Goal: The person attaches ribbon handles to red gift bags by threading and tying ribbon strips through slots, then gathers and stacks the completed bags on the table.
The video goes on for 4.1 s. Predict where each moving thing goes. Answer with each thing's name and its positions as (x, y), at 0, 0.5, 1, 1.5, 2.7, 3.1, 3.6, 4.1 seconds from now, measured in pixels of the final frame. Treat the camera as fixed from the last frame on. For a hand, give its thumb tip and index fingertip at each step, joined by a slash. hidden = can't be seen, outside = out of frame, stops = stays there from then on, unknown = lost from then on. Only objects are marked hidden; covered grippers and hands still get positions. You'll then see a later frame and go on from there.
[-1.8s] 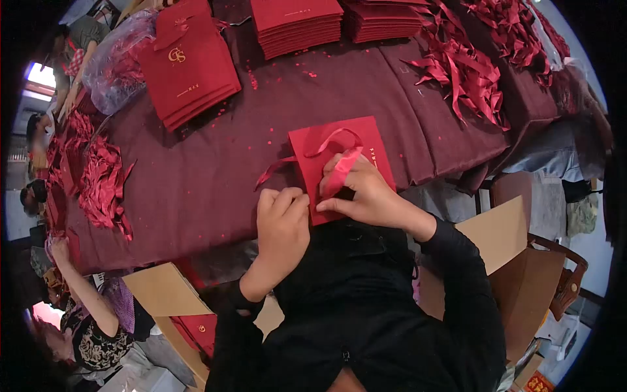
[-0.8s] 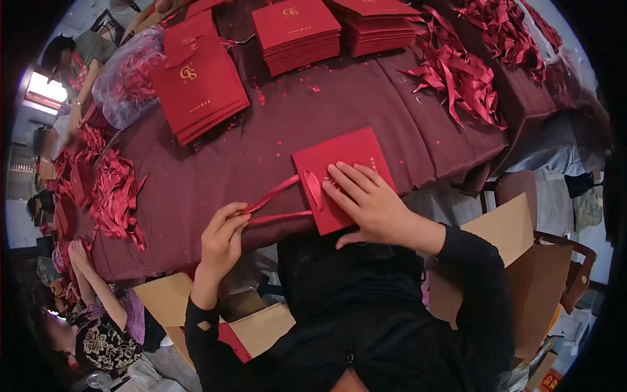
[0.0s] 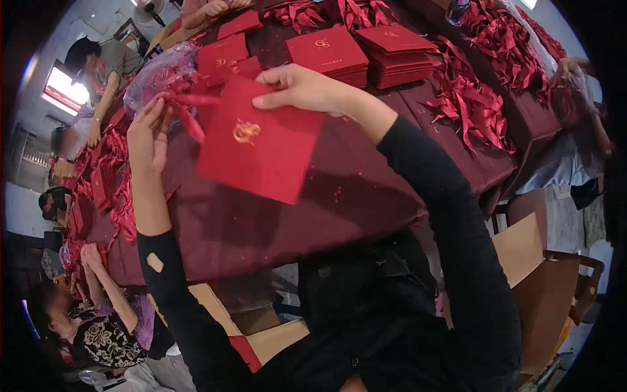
red gift bag with gold logo: (263, 140) (363, 187) (363, 188) (361, 192) (364, 199) stops
red satin ribbon: (188, 113) (331, 186) (323, 186) (314, 187) stops
red satin ribbon: hidden hidden (459, 81) (488, 185) (342, 188) (339, 186) hidden hidden
left hand: (155, 104)/(158, 97) (329, 217)/(322, 198) (348, 196)/(320, 178) (342, 194)/(321, 175) (334, 192)/(329, 178) (333, 194)/(328, 179) (324, 189)/(323, 175) (328, 187)/(328, 182)
right hand: (256, 109)/(249, 106) (411, 119)/(408, 114) (419, 63)/(413, 55) (590, 113)/(571, 82) (343, 195)/(354, 192) (343, 186)/(352, 191) (343, 187)/(345, 181) (340, 186)/(348, 179)

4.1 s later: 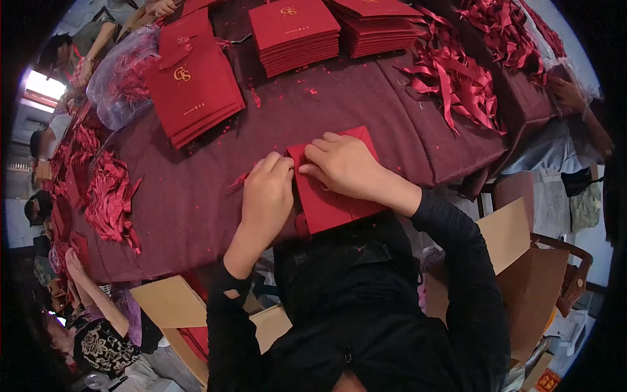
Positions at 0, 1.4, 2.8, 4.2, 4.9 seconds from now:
red gift bag with gold logo: (337, 180) (346, 176) (346, 178) (333, 202) (172, 70)
red satin ribbon: hidden (363, 181) (338, 182) (333, 192) (112, 79)
left hand: (291, 171)/(291, 165) (307, 203)/(296, 181) (300, 209)/(298, 201) (277, 230)/(284, 220) (160, 167)/(161, 152)
right hand: (306, 169)/(315, 161) (357, 238)/(343, 238) (312, 213)/(320, 207) (351, 248)/(329, 223) (163, 32)/(166, 43)

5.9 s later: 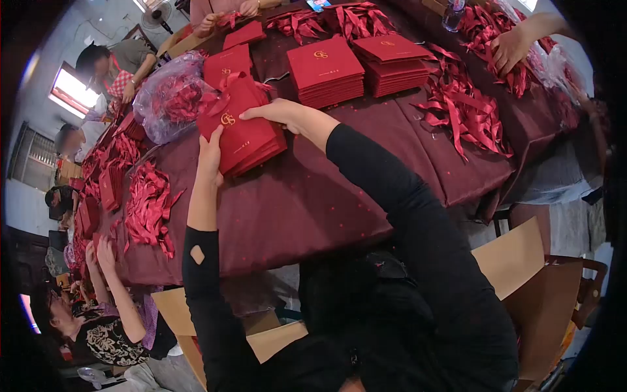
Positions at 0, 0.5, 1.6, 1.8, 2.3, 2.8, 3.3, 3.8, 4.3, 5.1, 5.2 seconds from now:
stack of red gift bags with ribbon handles: (242, 129) (294, 158) (336, 196) (342, 192) (359, 184) (360, 189) (357, 193) (358, 194) (336, 185) (336, 209) (336, 209)
left hand: (220, 125)/(215, 123) (338, 282)/(346, 258) (345, 213)/(269, 156) (347, 219)/(313, 158) (359, 215)/(287, 149) (351, 208)/(310, 166) (352, 218)/(308, 164) (356, 221)/(324, 175) (312, 231)/(305, 207) (308, 229)/(325, 214) (317, 241)/(328, 218)
right hand: (240, 119)/(256, 113) (325, 156)/(288, 113) (362, 206)/(335, 174) (368, 199)/(331, 153) (385, 234)/(398, 129) (368, 213)/(391, 154) (364, 220)/(387, 160) (366, 210)/(343, 170) (358, 209)/(359, 161) (351, 221)/(364, 171) (352, 222)/(366, 165)

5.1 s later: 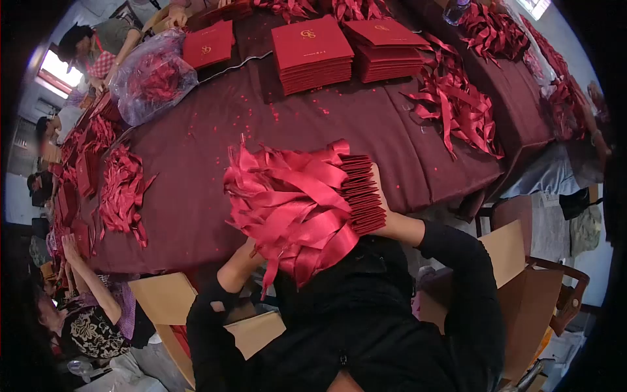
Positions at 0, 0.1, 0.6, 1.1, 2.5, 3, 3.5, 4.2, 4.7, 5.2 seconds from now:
stack of red gift bags with ribbon handles: (313, 201) (313, 201) (317, 199) (306, 166) (175, 121) stops
stack of flat red gift bags without handles: (312, 54) (312, 54) (312, 54) (312, 54) (312, 54) (312, 54) (312, 54) (292, 70) (201, 219) (205, 213)
red gift bag with gold logo: hidden hidden hidden hidden hidden hidden hidden (289, 56) (199, 214) (204, 201)
left hand: (283, 220)/(301, 204) (292, 232)/(304, 209) unknown
right hand: (329, 215)/(345, 163) (330, 217)/(348, 155) (349, 212)/(350, 150) (322, 184)/(338, 141) (177, 99)/(214, 79) (206, 142)/(203, 102) (327, 35)/(344, 22) (301, 65)/(331, 55) (225, 229)/(242, 187) (227, 196)/(235, 190)

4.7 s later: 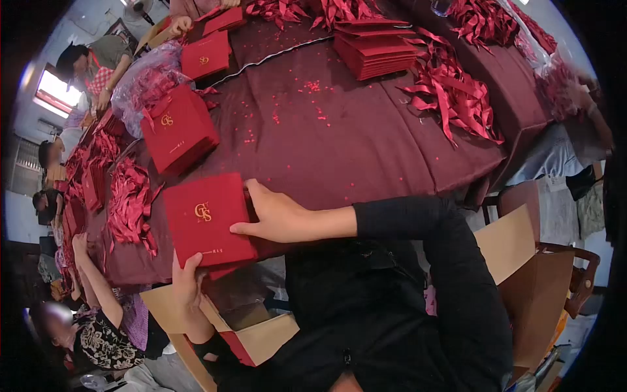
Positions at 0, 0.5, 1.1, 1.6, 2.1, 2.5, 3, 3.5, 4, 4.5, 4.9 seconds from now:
red gift bag with gold logo: (208, 219) (212, 205) (281, 172) (340, 184) (340, 190) (336, 188) (343, 193) (348, 193) (347, 194) (356, 194) (365, 199)
red satin ribbon: hidden hidden hidden hidden (449, 121) (448, 103) (347, 176) (326, 172) (329, 174) (331, 176) (333, 177)
left hand: (197, 254)/(189, 236) (192, 246)/(179, 229) (260, 269)/(221, 247) (334, 171)/(304, 149) (327, 174)/(304, 158) (310, 170)/(306, 160) (311, 178)/(307, 167) (316, 177)/(310, 164) (313, 178)/(309, 164) (312, 179)/(310, 164) (327, 189)/(334, 179)
right hand: (234, 231)/(248, 189) (234, 198)/(242, 192) (311, 141)/(300, 133) (458, 145)/(440, 133) (449, 137)/(442, 128) (446, 104)/(443, 99) (333, 178)/(335, 174) (327, 173)/(334, 173) (320, 174)/(326, 173) (327, 171)/(333, 161) (336, 181)/(343, 172)

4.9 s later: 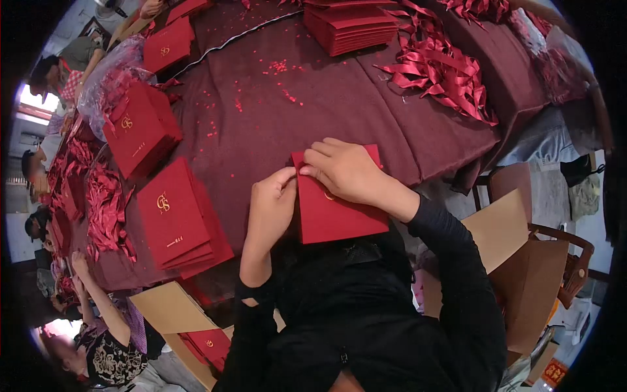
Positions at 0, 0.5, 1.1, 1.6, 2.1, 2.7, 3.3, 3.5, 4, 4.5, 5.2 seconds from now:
red gift bag with gold logo: (340, 193) (334, 192) (332, 191) (312, 163) (314, 157) (316, 158) (326, 161) (326, 160) (332, 150) (340, 150) (317, 168)
red satin ribbon: (302, 170) (304, 169) (283, 168) (345, 197) (327, 152) (319, 172) (333, 167) (332, 166) (308, 154) (305, 182) (254, 158)
left hand: (296, 182)/(304, 171) (277, 166)/(283, 165) (303, 212)/(276, 193) (295, 197)/(273, 190) (292, 201)/(291, 189) (290, 202)/(285, 190) (311, 216)/(312, 203) (311, 209)/(310, 199) (271, 198)/(270, 197) (267, 233)/(268, 226) (208, 196)/(192, 166)
right hand: (304, 175)/(312, 164) (313, 174)/(323, 166) (310, 174)/(325, 166) (403, 249)/(386, 254) (316, 194)/(313, 186) (302, 200)/(304, 193) (325, 201)/(327, 190) (323, 200)/(327, 189) (314, 182)/(335, 156) (334, 161)/(352, 143) (380, 92)/(383, 74)

